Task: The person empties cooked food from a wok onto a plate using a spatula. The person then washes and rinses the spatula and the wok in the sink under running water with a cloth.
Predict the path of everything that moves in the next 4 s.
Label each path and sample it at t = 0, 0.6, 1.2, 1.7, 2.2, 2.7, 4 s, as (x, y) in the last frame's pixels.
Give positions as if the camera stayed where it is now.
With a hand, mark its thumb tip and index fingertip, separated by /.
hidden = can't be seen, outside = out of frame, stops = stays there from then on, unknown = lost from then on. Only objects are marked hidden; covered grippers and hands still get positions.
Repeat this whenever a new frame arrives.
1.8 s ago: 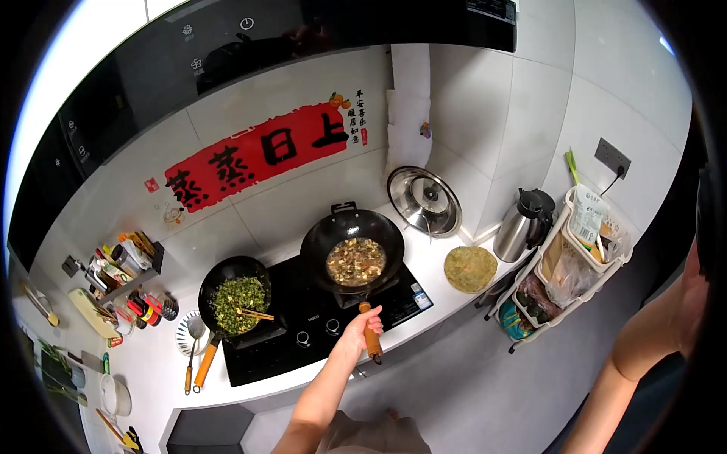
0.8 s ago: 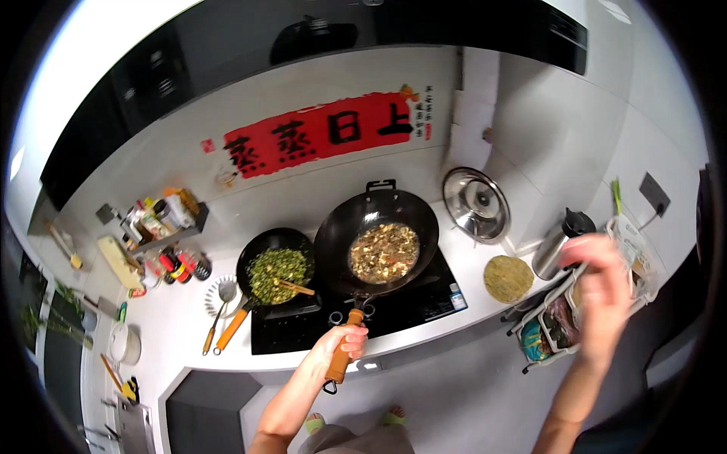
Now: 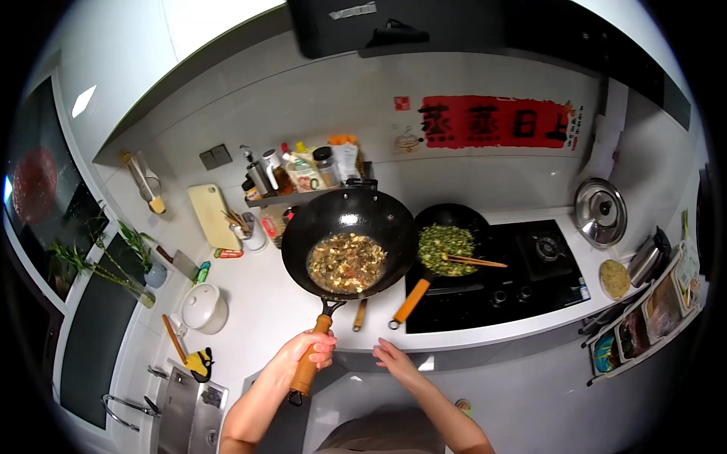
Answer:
black wok with wooden handle: (349, 244) (292, 264) (291, 259) (304, 259) (316, 259) (322, 253) (337, 245)
metal spatula with wooden handle: (362, 309) (369, 290) (378, 282) (381, 284) (388, 273) (369, 280) (401, 266)
left hand: (335, 340)/(331, 337) (291, 347)/(289, 342) (279, 333)/(278, 331) (284, 328)/(282, 326) (301, 328)/(300, 325) (312, 323)/(310, 322) (326, 313)/(323, 312)
right hand: (380, 350)/(382, 341) (368, 305)/(368, 312) (372, 311)/(372, 311) (373, 320)/(375, 322) (400, 303)/(406, 295) (403, 287)/(399, 279) (428, 281)/(427, 272)

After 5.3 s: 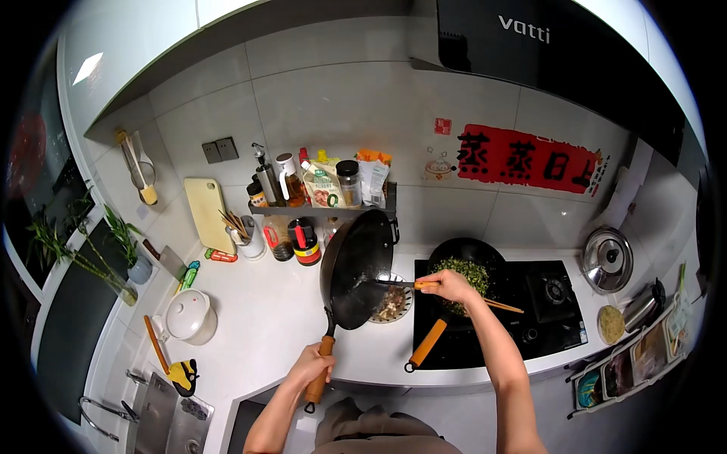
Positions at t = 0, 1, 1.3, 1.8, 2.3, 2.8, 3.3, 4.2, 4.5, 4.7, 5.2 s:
black wok with wooden handle: (358, 270) (292, 307) (217, 366) (144, 453) (159, 452) (178, 444) stops
metal spatula with wooden handle: (399, 284) (397, 305) (283, 342) (167, 437) (185, 453) (188, 452) (178, 443) (168, 445) (179, 445) (186, 448) (178, 443)
gray dishcloth: hidden hidden hidden hidden (196, 418) (196, 418) (208, 405) (156, 380) (157, 402) (146, 414) (149, 404)
left hand: (335, 361)/(333, 357) (275, 395)/(281, 393) (216, 451)/(223, 448) outside outside outside (177, 446)/(182, 448) (161, 445)/(167, 445) outside outside (151, 407)/(148, 402)
right hand: (422, 291)/(420, 281) (413, 319)/(409, 316) (303, 371)/(302, 365) outside outside outside (213, 416)/(216, 415) (156, 383)/(158, 380) (159, 398)/(156, 395) (150, 412)/(148, 408) (126, 378)/(123, 371)

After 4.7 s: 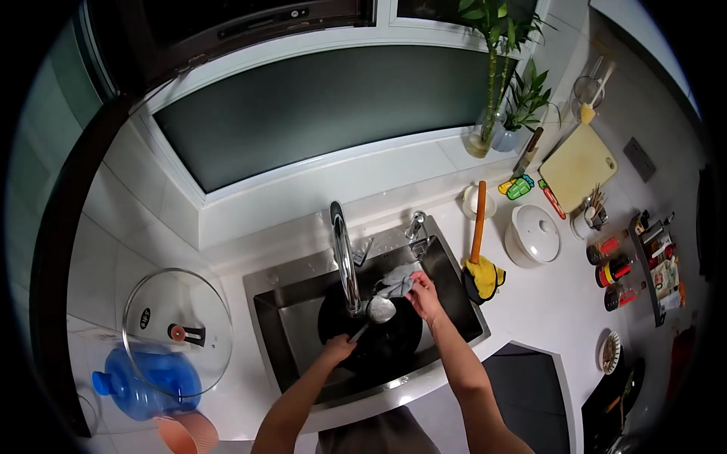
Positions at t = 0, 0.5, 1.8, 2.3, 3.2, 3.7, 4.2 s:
gray dishcloth: (398, 280) (410, 271) (355, 362) (298, 397) (325, 359) (329, 363) (301, 376)
left hand: (356, 344)/(349, 340) (412, 276)/(403, 263) (311, 369)/(313, 358) (299, 401)/(294, 391) (295, 394)/(293, 383) (295, 392)/(294, 381) (293, 388)/(292, 378)
right hand: (408, 283)/(412, 277) (427, 226)/(430, 214) (355, 368)/(354, 353) (310, 401)/(296, 386) (325, 369)/(316, 357) (324, 378)/(320, 356) (308, 386)/(297, 372)

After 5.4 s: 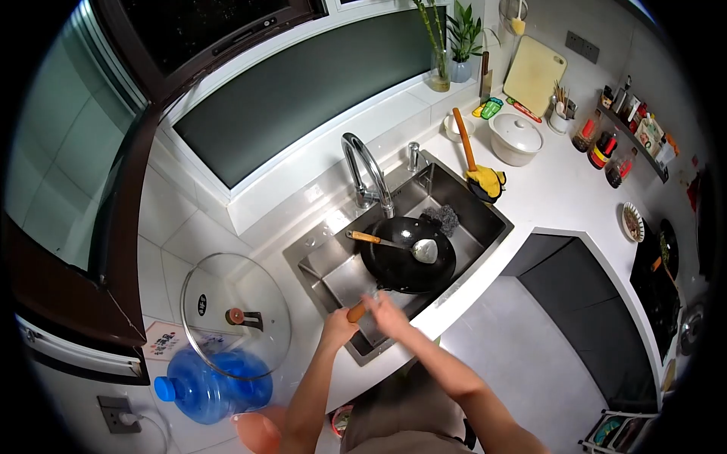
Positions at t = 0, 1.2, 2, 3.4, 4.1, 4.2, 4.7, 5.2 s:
metal spatula with wooden handle: (392, 244) (392, 244) (392, 244) (391, 266) (389, 256) (386, 256) (388, 264) (396, 267)
gray dishcloth: (370, 300) (376, 292) (428, 261) (377, 270) (381, 265) (375, 271) (388, 263) (398, 265)
left hand: (357, 322)/(354, 316) (346, 333)/(341, 324) (344, 249)/(338, 252) (369, 271)/(367, 275) (374, 281)/(371, 279) (371, 282)/(371, 279) (373, 291)/(374, 284) (381, 294)/(376, 288)
right hand: (377, 314)/(365, 295) (383, 306)/(370, 288) (435, 275)/(431, 252) (381, 282)/(373, 264) (385, 278)/(376, 267) (382, 282)/(372, 270) (389, 275)/(383, 265) (400, 272)/(396, 269)

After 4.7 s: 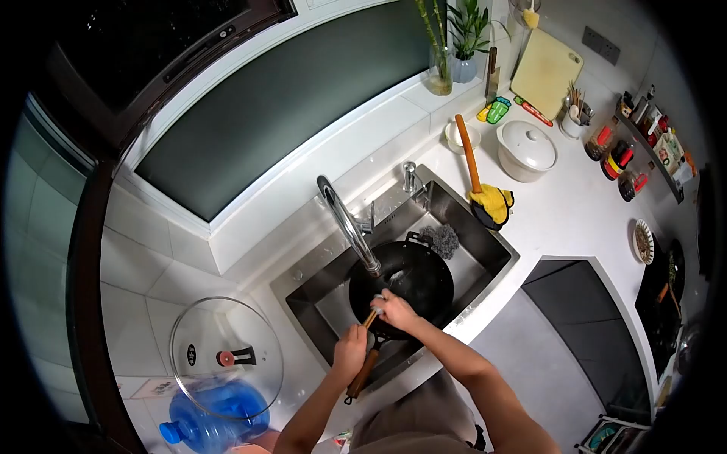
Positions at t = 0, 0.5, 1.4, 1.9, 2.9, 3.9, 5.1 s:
metal spatula with wooden handle: (378, 306) (387, 310) (384, 296) (387, 295) (387, 326) (387, 320) (387, 318)
gray dishcloth: (378, 304) (391, 301) (378, 328) (382, 321) (401, 293) (400, 258) (403, 260)
left hand: (361, 339)/(362, 334) (369, 343)/(365, 338) (362, 322)/(372, 341) (358, 314)/(375, 337) (391, 349)/(388, 354) (390, 351)/(381, 360) (391, 349)/(379, 358)
right hand: (380, 316)/(373, 307) (393, 309)/(389, 306) (386, 337)/(369, 323) (391, 337)/(370, 323) (404, 312)/(392, 301) (404, 270)/(392, 255) (404, 274)/(398, 255)

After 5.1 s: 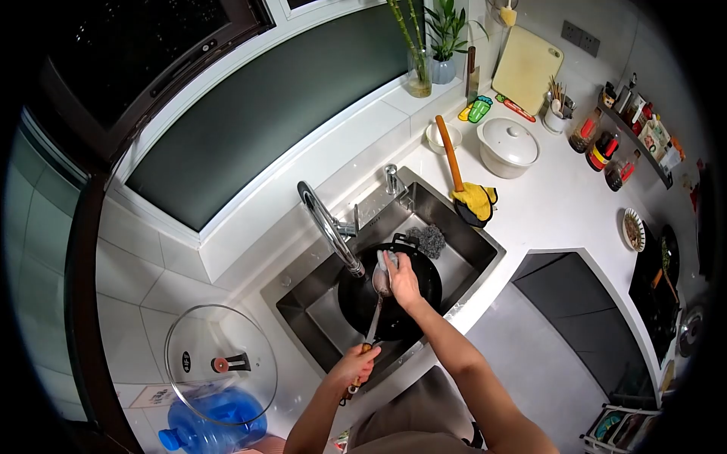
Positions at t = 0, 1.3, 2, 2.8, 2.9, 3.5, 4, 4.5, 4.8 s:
metal spatula with wooden handle: (375, 318) (370, 320) (372, 297) (369, 315) (370, 315) (371, 323) (361, 319) (365, 316) (362, 307)
gray dishcloth: (387, 261) (398, 262) (368, 323) (400, 279) (385, 283) (397, 265) (384, 286) (385, 288) (380, 234)
left hand: (380, 348)/(368, 358) (375, 349)/(364, 361) (374, 332)/(368, 335) (360, 338)/(352, 344) (360, 337)/(351, 345) (356, 348)/(346, 354) (352, 345)/(343, 353) (357, 341)/(349, 350) (358, 334)/(353, 341)
right hand: (389, 274)/(382, 255) (401, 278)/(394, 257) (381, 335)/(365, 320) (404, 293)/(393, 277) (395, 296)/(381, 282) (401, 280)/(389, 265) (390, 294)/(379, 279) (393, 297)/(382, 281) (387, 244)/(372, 232)

